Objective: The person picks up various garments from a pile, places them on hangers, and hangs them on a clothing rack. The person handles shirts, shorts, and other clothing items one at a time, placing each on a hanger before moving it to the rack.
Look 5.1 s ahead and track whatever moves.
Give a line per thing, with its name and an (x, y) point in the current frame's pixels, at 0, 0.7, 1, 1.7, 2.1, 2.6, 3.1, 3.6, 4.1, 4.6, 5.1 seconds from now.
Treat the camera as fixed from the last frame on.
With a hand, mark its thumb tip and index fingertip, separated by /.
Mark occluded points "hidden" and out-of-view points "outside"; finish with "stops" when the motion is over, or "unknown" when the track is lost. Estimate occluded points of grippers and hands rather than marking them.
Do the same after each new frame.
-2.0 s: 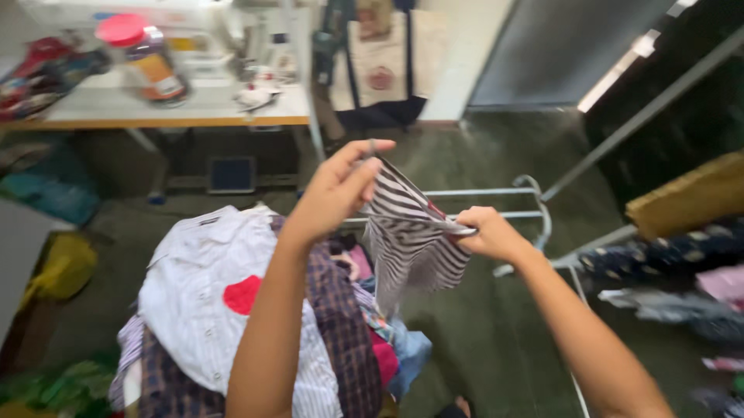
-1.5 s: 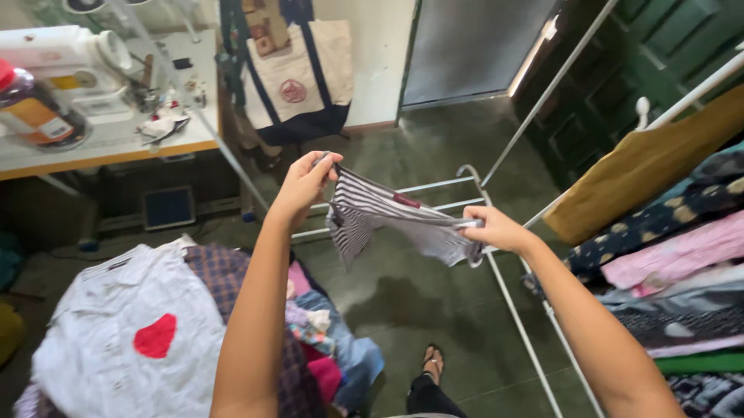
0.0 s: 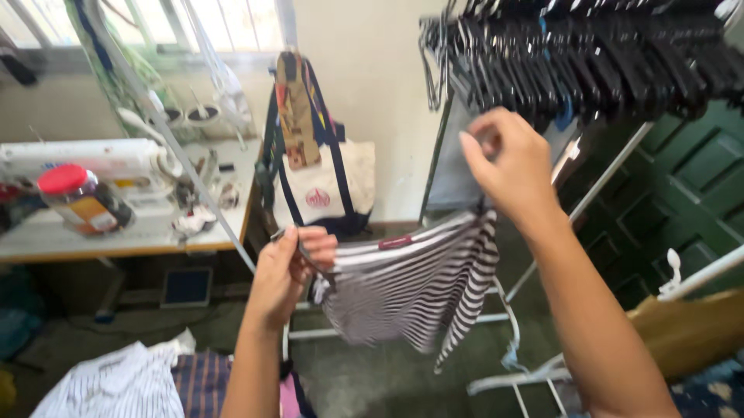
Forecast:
black and white striped camisole: (409, 284) (397, 221) (405, 224) (372, 273) (381, 315) (460, 340) (537, 352) (630, 400) (699, 358) (675, 290) (712, 307)
black plastic hanger: hidden (429, 67) (438, 66) (406, 119) (422, 252) (446, 257) (577, 287) (711, 290) outside outside outside
bunch of assorted clothes on hangers: (692, 354) (692, 354) (692, 354) (692, 354) (692, 354) (692, 354) (692, 354) (692, 354) (692, 354) outside outside
left hand: (290, 229)/(320, 231) (313, 211)/(344, 220) (318, 214)/(348, 222) (318, 216)/(326, 201) (335, 231)/(342, 215) (390, 259)/(381, 257) (499, 272)/(487, 265) (629, 258)/(614, 232) outside outside outside
right hand: (467, 139)/(478, 133) (456, 85)/(474, 70) (458, 77)/(465, 71) (464, 171)/(469, 157) (492, 284)/(488, 270) (625, 260)/(582, 257) (691, 298)/(641, 299) outside outside outside outside

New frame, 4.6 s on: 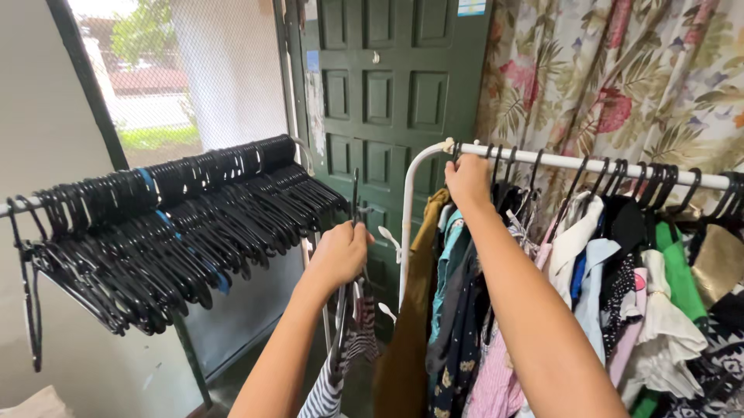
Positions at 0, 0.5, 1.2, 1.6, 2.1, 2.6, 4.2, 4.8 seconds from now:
black and white striped camisole: (343, 366) (362, 363) (371, 358) (381, 334) (422, 354) (491, 368) hidden hidden
black plastic hanger: (353, 226) (364, 229) (385, 223) (406, 207) (453, 202) (522, 214) hidden hidden
bunch of assorted clothes on hangers: (494, 296) (480, 285) (483, 279) (495, 275) (555, 305) (645, 349) hidden hidden
left hand: (361, 232)/(365, 241) (370, 233)/(376, 247) (391, 225)/(390, 237) (410, 210)/(407, 222) (458, 199)/(452, 221) (530, 225)/(524, 227) outside unknown
right hand: (448, 162)/(457, 169) (450, 146)/(458, 154) (451, 158)/(464, 161) (459, 155)/(467, 163) (540, 171)/(548, 183) (618, 198)/(630, 211) unknown

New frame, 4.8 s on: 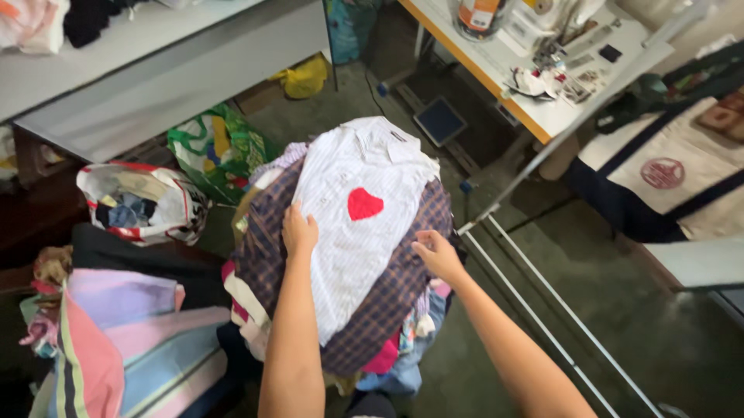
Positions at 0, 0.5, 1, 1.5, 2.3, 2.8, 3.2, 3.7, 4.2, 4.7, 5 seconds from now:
white pinstriped shirt with red heart: (355, 215) (363, 208) (394, 272) (567, 337) outside outside outside outside outside outside outside
left hand: (310, 214)/(300, 201) (324, 208)/(320, 210) (350, 233)/(337, 212) (480, 221)/(491, 220) (684, 292)/outside (698, 273)/outside (717, 274)/outside (716, 328)/outside outside outside outside
right hand: (416, 244)/(421, 235) (407, 215)/(404, 218) (427, 266)/(415, 259) (605, 371)/(596, 358) outside outside outside outside outside outside outside

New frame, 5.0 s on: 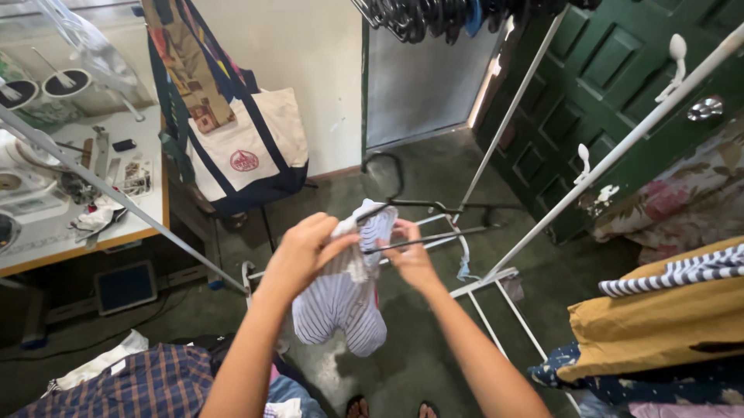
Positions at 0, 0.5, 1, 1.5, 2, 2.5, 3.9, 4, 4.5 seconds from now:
white pinstriped shirt with red heart: (346, 284) (382, 270) (399, 279) (400, 289) (442, 259) (595, 265) (722, 226) outside hidden
black plastic hanger: (407, 217) (373, 233) (389, 237) (376, 238) (445, 216) (627, 187) outside hidden hidden
left hand: (353, 241)/(329, 241) (328, 244)/(312, 248) (362, 233)/(355, 236) (366, 243)/(348, 239) (442, 208)/(425, 204) (567, 160)/(552, 159) (568, 213)/(559, 212) (546, 189)/(542, 189) (395, 30)/(380, 19)
right hand: (388, 245)/(396, 232) (455, 229)/(438, 222) (490, 228)/(467, 226) (480, 238)/(471, 230) (506, 236)/(503, 218) (667, 237)/(656, 225) outside outside outside

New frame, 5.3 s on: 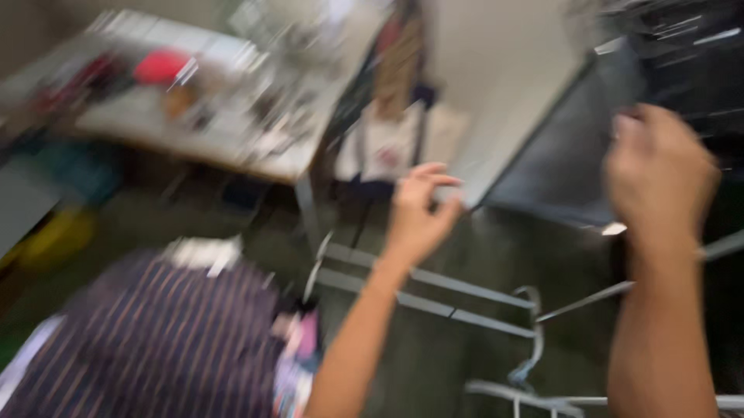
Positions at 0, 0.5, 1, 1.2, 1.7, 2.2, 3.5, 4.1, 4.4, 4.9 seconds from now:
dark plaid shirt: (151, 343) (174, 376) (135, 387) (140, 377) (123, 393) outside (445, 360) (468, 367) (458, 370) (455, 365)
black plastic hanger: hidden hidden (278, 283) (291, 280) (256, 281) (313, 296) (411, 293) (461, 306) (472, 301) (492, 297)
left hand: (451, 200)/(447, 187) (166, 357)/(147, 354) (188, 272)/(183, 269) (177, 269)/(170, 262) (185, 300)/(175, 267) (295, 320)/(266, 285) (375, 322)/(362, 319) (427, 319)/(413, 314) (386, 300)/(363, 298) (392, 307)/(393, 281)
right hand: (623, 127)/(632, 121) (346, 274)/(352, 283) (301, 289)/(307, 300) (317, 288)/(322, 299) (286, 285)/(293, 283) (338, 291)/(350, 293) (529, 276)/(538, 287) (510, 327)/(520, 313) (516, 325)/(521, 315) (536, 315)/(541, 304)

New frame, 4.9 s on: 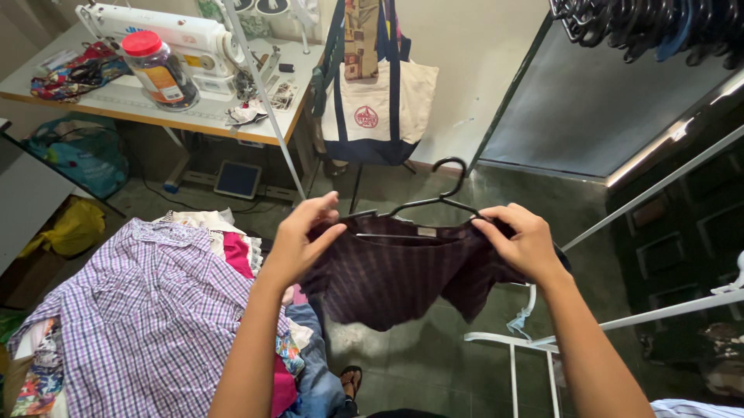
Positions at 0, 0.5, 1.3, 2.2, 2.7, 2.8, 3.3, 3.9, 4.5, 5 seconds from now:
dark plaid shirt: (401, 273) (409, 263) (438, 268) outside outside outside outside outside outside hidden
black plastic hanger: (432, 209) (434, 211) (516, 229) outside outside outside hidden hidden hidden hidden
left hand: (338, 226)/(338, 203) (349, 224)/(350, 215) (435, 184)/(434, 178) outside outside outside outside (554, 23)/(546, 22) (560, 17)/(544, 10) (502, 23)/(500, 14)
right hand: (478, 223)/(483, 213) (479, 229)/(482, 219) (566, 306)/(542, 290) outside outside outside outside outside outside (547, 16)/(560, 9)

